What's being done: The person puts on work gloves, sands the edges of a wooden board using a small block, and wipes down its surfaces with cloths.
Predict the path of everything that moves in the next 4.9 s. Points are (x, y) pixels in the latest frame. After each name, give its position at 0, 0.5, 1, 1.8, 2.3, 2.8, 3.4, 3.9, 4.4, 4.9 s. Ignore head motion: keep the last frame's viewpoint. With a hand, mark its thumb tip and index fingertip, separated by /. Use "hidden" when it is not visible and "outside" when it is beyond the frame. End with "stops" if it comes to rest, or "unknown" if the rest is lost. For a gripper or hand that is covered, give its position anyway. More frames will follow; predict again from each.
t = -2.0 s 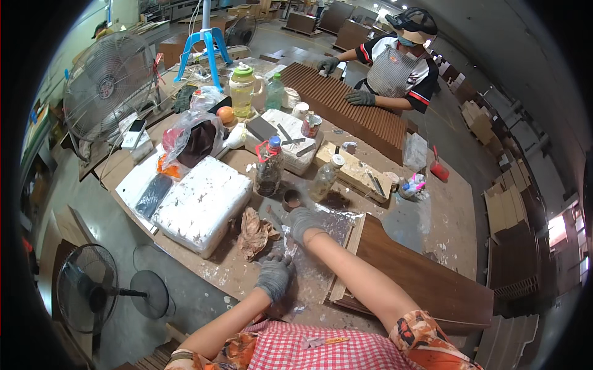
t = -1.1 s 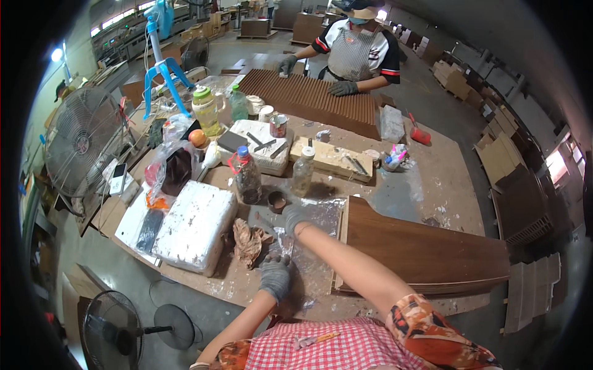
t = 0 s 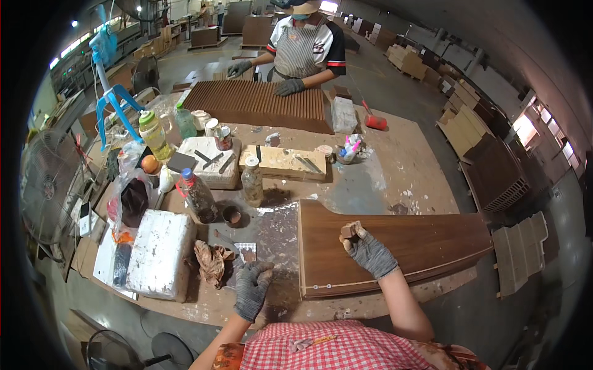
small sanding block: (349, 231) (333, 196) (321, 181) (311, 183) (317, 185) (329, 187) (338, 194) (340, 196) (347, 202) (340, 199)
long brown wooden board: (394, 246) (386, 239) (385, 236) (383, 236) (381, 237) (383, 237) (386, 236) (388, 236) (392, 240) (392, 241)
left hand: (270, 275)/(271, 267) (306, 266)/(294, 245) (316, 270)/(300, 245) stops
right hand: (359, 228)/(351, 226) (343, 192)/(338, 193) (322, 177)/(316, 175) (310, 186)/(305, 181) (316, 186)/(311, 183) (326, 189)/(323, 185) (336, 198)/(334, 195) (340, 199)/(339, 196) (352, 205)/(349, 202) (341, 203)/(340, 199)

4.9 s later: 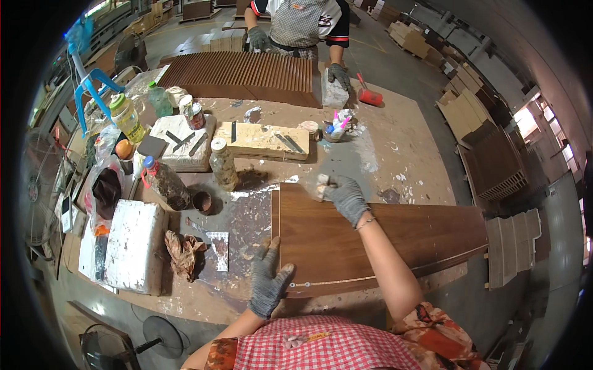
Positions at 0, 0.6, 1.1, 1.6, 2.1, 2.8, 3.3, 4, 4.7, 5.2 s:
small sanding block: (322, 185) (361, 191) (376, 193) (374, 194) (384, 196) (412, 199) (456, 200) (476, 204) (469, 203) (474, 206)
long brown wooden board: (378, 240) (378, 241) (398, 236) (406, 235) (403, 235) (413, 237) (407, 238) (405, 242) (401, 241) (406, 241)
left hand: (293, 267)/(276, 241) (293, 265)/(277, 239) (264, 249)/(252, 225) (280, 233)/(256, 218) (279, 237)/(258, 221) (264, 236)/(247, 222) (245, 234)/(227, 223) (238, 233)/(223, 222) stops
right hand: (324, 189)/(323, 185) (356, 190)/(354, 187) (374, 194)/(373, 193) (372, 196)/(371, 194) (384, 198)/(384, 198) (416, 202)/(417, 198) (456, 202)/(458, 200) (476, 204)/(477, 203) stops

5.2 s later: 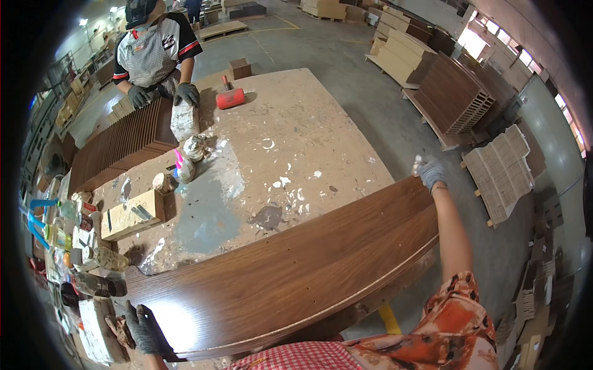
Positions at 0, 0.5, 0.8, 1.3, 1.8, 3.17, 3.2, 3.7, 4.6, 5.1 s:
small sanding block: (417, 166) (335, 196) (268, 219) (163, 258) (136, 257) (128, 348) (127, 346) (130, 324) stops
brown-stained cloth: (119, 329) (119, 329) (119, 329) (119, 329) (119, 329) (119, 329) (119, 329) (119, 329) (113, 334) (159, 319)
long brown wooden board: (298, 270) (288, 271) (277, 276) (259, 276) (255, 270) (261, 267) stops
left hand: (137, 309)/(127, 302) (137, 310)/(129, 302) (141, 311)/(133, 302) (146, 309)/(133, 299) (149, 308)/(134, 297) (134, 339)/(136, 335) (132, 337)/(133, 333) (139, 318)/(135, 315) (120, 342)/(109, 336) (176, 331)/(147, 305)
right hand: (413, 162)/(416, 163) (333, 194)/(340, 195) (270, 222)/(277, 216) (173, 256)/(179, 251) (142, 252)/(148, 249) (148, 347)/(142, 329) (149, 344)/(143, 328) (141, 336)/(134, 326) (139, 340)/(133, 331) (159, 333)/(153, 308)

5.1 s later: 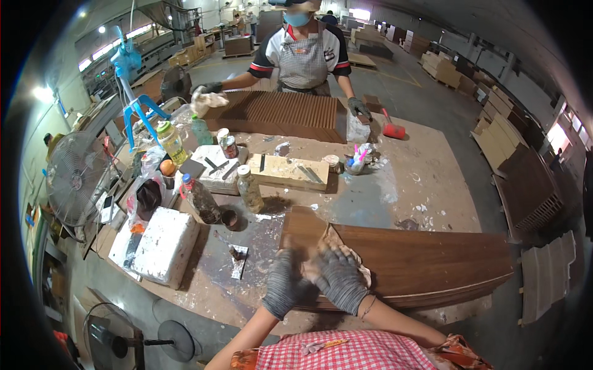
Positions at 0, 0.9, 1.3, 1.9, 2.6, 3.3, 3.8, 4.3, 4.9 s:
brown-stained cloth: (339, 254) (300, 212) (310, 207) (325, 223) (404, 241) (482, 241) (495, 237) (416, 254) (347, 222)
left hand: (316, 279)/(300, 244) (299, 277)/(279, 251) (314, 273)/(291, 245) (312, 274)/(290, 246) (307, 275)/(287, 247) (293, 273)/(281, 244) (287, 273)/(275, 248) (299, 268)/(284, 245) (309, 267)/(292, 243)
right hand: (309, 271)/(313, 248) (296, 225)/(307, 222) (316, 210)/(319, 211) (331, 217)/(333, 213) (387, 239)/(396, 228) (474, 234)/(480, 228) (492, 232)/(491, 228) (407, 259)/(407, 257) (340, 220)/(344, 215)

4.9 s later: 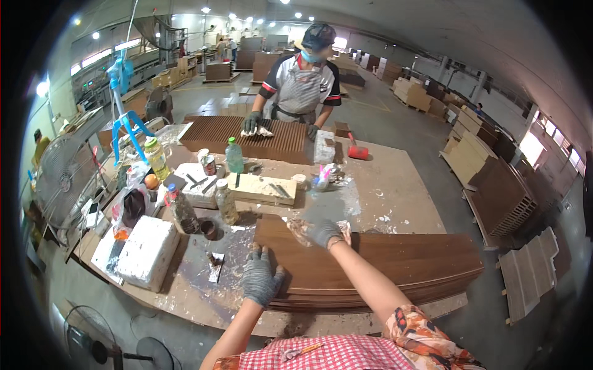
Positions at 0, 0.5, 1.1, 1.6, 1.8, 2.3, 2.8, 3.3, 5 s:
brown-stained cloth: (310, 230) (313, 225) (297, 256) (297, 260) (295, 255) (276, 240) (290, 240) (270, 236) (428, 273)
left hand: (278, 270)/(262, 249) (279, 271)/(262, 250) (282, 266)/(275, 248) (284, 269)/(279, 251) (288, 267)/(284, 254) (266, 269)/(250, 243) (263, 264)/(248, 244) (260, 263)/(245, 244) (277, 225)/(248, 214)
right hand: (305, 230)/(308, 226) (311, 228)/(316, 222) (292, 265)/(284, 250) (303, 276)/(305, 245) (295, 271)/(292, 244) (284, 258)/(272, 236) (293, 248)/(293, 244) (277, 243)/(274, 230) (414, 279)/(417, 278)

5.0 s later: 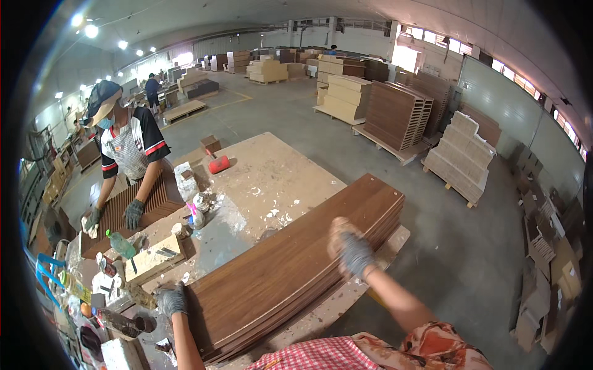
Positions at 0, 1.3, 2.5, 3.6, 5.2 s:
brown-stained cloth: (342, 240) (396, 153) (275, 290) (214, 348) (209, 357)
long brown wooden board: (292, 259) (287, 261) (266, 241) (277, 249) (258, 255)
left hand: (183, 283)/(158, 289) (108, 291)/(108, 292) (140, 259)/(128, 258) (149, 268)/(140, 265) (144, 273)/(139, 268)
right hand: (331, 255)/(335, 251) (393, 142)/(387, 149) (274, 301)/(261, 288) (212, 350)/(199, 340) (190, 345)/(187, 341)

